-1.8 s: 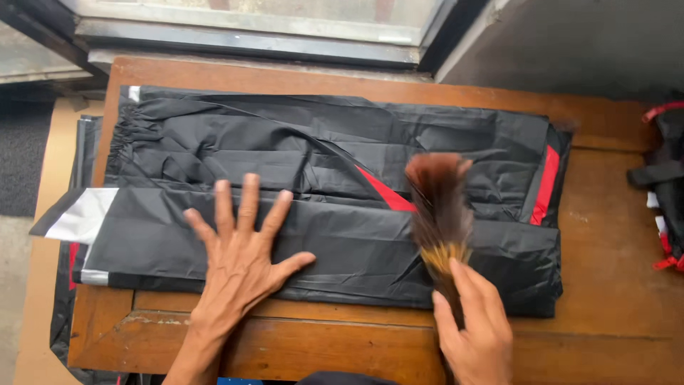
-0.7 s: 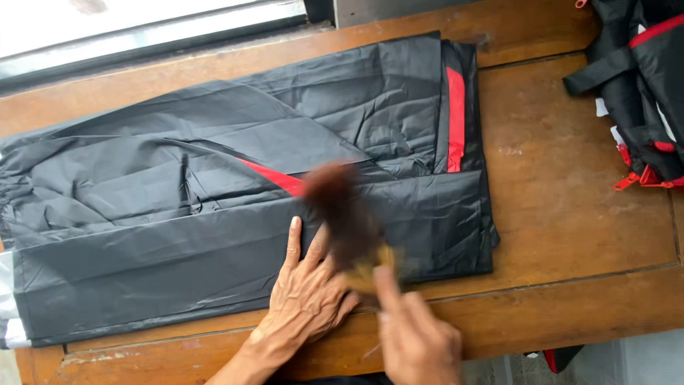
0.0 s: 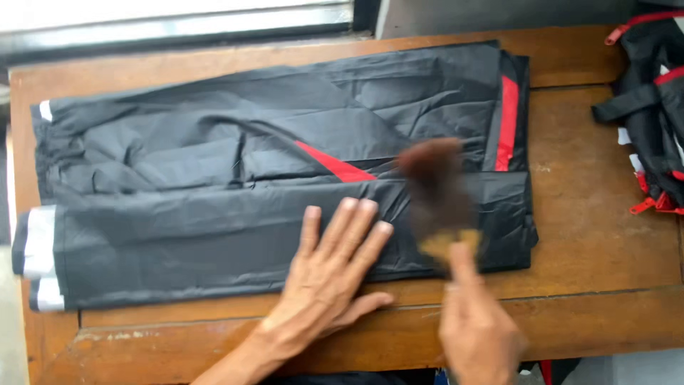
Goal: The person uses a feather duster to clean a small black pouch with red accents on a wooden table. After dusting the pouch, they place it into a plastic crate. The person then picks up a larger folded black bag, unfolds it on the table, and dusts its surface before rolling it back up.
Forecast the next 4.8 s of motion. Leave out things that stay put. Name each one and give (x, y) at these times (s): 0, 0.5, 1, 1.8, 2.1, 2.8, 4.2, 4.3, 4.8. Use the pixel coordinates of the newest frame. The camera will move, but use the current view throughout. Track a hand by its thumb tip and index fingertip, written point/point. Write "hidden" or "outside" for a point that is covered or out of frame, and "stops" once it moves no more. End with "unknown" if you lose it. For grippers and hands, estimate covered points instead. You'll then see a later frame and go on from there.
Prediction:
brown and yellow feather duster: (449, 244) (344, 238) (305, 249) (291, 223) (273, 230) (46, 286) (95, 244) (154, 229) (229, 235)
left hand: (391, 296)/(386, 228) (336, 288)/(301, 218) (311, 288)/(294, 229) (229, 305)/(137, 251) (53, 316)/(18, 279) (58, 321)/(53, 308) (97, 303)/(97, 277) (131, 298)/(139, 273) (195, 269)/(195, 247)
right hand: (456, 286)/(463, 250) (364, 282)/(354, 246) (328, 292)/(316, 257) (306, 276)/(296, 229) (276, 281)/(273, 237) (206, 204)/(204, 176) (172, 231)/(178, 191) (169, 261)/(177, 211) (235, 305)/(227, 250)

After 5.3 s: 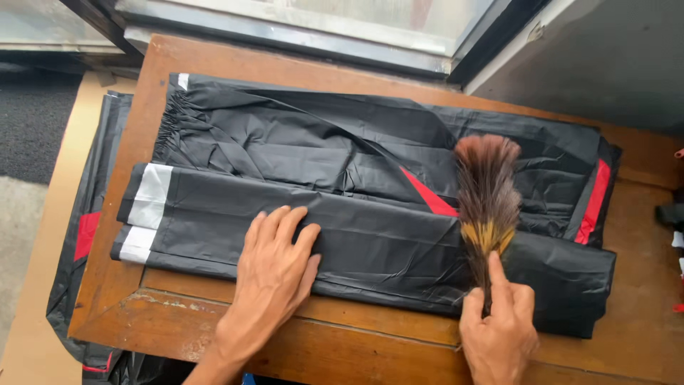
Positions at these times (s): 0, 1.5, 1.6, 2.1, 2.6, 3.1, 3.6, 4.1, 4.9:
brown and yellow feather duster: (487, 237) (525, 249) (505, 250) (523, 259) (510, 253) (339, 251) (173, 214) (232, 231) (254, 222)
left hand: (316, 252)/(318, 224) (386, 277)/(375, 262) (401, 270)/(399, 230) (427, 290)/(416, 211) (429, 289)/(409, 211) (346, 278)/(335, 250) (188, 239)/(177, 209) (232, 255)/(234, 237) (260, 250)/(259, 230)
right hand: (481, 292)/(496, 257) (497, 297)/(525, 280) (478, 301)/(504, 279) (498, 313)/(517, 281) (496, 313)/(516, 282) (387, 279)/(385, 248) (388, 252)/(399, 227) (387, 245)/(398, 225) (361, 258)/(377, 223)

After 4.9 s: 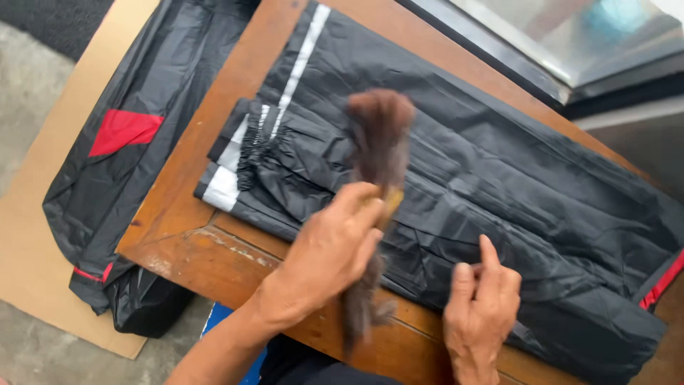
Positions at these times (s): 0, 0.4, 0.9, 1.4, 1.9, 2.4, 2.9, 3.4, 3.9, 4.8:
brown and yellow feather duster: (378, 203) (478, 253) (458, 187) (587, 237) outside (680, 273) (459, 170) (364, 54) (356, 154) (671, 190)
left hand: (377, 234)/(382, 213) (505, 167)/(514, 142) (458, 160)/(472, 123) (482, 158)/(513, 119) (571, 261)/(597, 224) (586, 274)/(612, 236) (531, 275)/(550, 267) unknown
right hand: (459, 268)/(483, 239) (472, 297)/(496, 259) (464, 228)/(480, 189) (574, 275)/(600, 243) (655, 304)/outside (666, 302)/outside (495, 173)/(473, 160) (390, 84)/(366, 65) (397, 143)/(369, 127) outside

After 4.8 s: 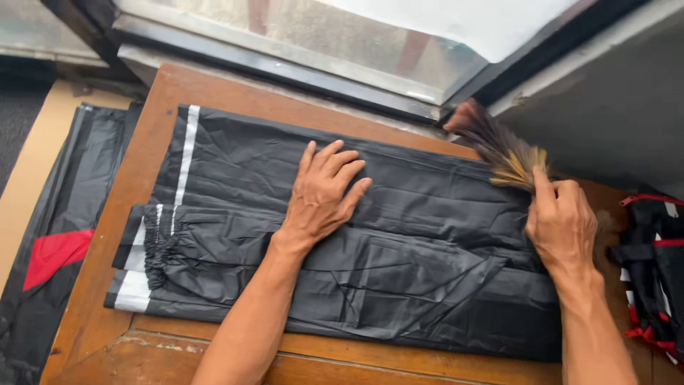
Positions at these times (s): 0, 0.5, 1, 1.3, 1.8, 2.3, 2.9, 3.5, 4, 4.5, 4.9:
brown and yellow feather duster: (519, 171) (418, 285) (547, 298) (562, 306) outside (528, 324) (485, 305) (418, 319) (599, 380) (435, 310) (538, 330)
black rain jacket with red and silver trim: (353, 235) (353, 235) (353, 235) (354, 234) (360, 270) (372, 251) (371, 244) (376, 243) (369, 299) (319, 277) (328, 268)
left hand: (367, 183)/(361, 165) (369, 190)/(367, 172) (385, 237)/(381, 208) (364, 269)/(366, 250) outside (350, 264)/(344, 260) (364, 206)/(373, 166) (392, 181)/(396, 178) (376, 349)/(375, 344) (349, 330)/(347, 300) (445, 321)/(446, 255)
right hand: (545, 198)/(539, 170) (446, 315)/(440, 276) (531, 326)/(558, 309) (548, 335)/(575, 323) outside (515, 355)/(541, 336) (476, 337)/(495, 310) (430, 343)/(432, 312) outside (427, 346)/(443, 307) (512, 360)/(534, 332)

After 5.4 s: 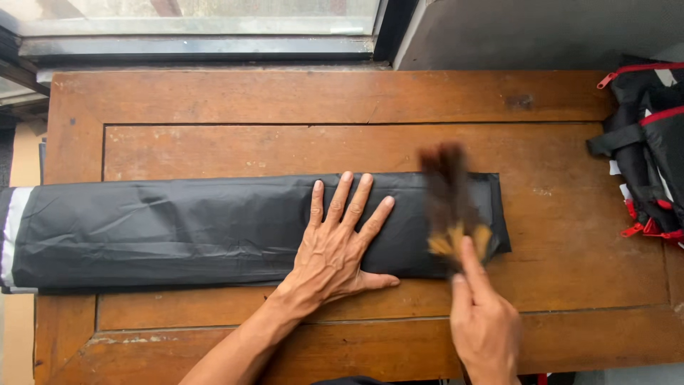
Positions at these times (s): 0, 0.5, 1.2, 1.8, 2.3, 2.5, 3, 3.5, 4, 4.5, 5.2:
brown and yellow feather duster: (457, 240) (475, 230) (533, 253) stops
black rain jacket with red and silver trim: (256, 230) (256, 230) (256, 230) (256, 230) (256, 230) (256, 230) (256, 230) (256, 230) (256, 230) (292, 221) (281, 214)
left hand: (396, 282)/(392, 197) (398, 279)/(392, 203) (390, 255)/(406, 212) (405, 274)/(397, 200) (390, 232)/(372, 179) (384, 236)/(360, 175) (362, 233)/(348, 176) (372, 246)/(335, 172) (385, 257)/(337, 176) (342, 259)/(284, 175) (338, 258)/(281, 176)
right hand: (460, 277)/(467, 239) (469, 270)/(480, 233) (347, 229)/(379, 175) (383, 191)/(408, 153) (404, 184)/(427, 152) (420, 179)/(445, 150) (297, 230)/(318, 171) (348, 200)/(387, 157) (408, 192)/(450, 157) (382, 195)/(411, 157) (345, 195)/(379, 153)

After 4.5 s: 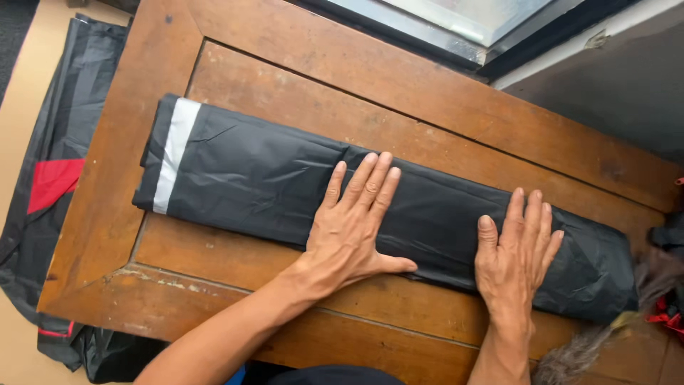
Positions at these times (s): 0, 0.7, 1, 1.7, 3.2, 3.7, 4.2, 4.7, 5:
black rain jacket with red and silver trim: (385, 214) (381, 206) (395, 211) (428, 215) (426, 212) (428, 214) (414, 206) (384, 190) (380, 195)
left hand: (419, 268)/(401, 167) (416, 266)/(395, 166) (403, 226)/(407, 168) (372, 206)/(376, 153) (297, 135)/(271, 92) (284, 131)/(271, 90) (379, 176)/(378, 125) (399, 192)/(405, 153) (400, 194)/(403, 154)
right hand: (483, 221)/(520, 192) (450, 208)/(496, 178) (368, 216)/(415, 166) (354, 201)/(390, 148) (310, 186)/(354, 139) (343, 190)/(385, 141) (422, 199)/(473, 172) (477, 214)/(521, 184) (494, 215)/(540, 190)

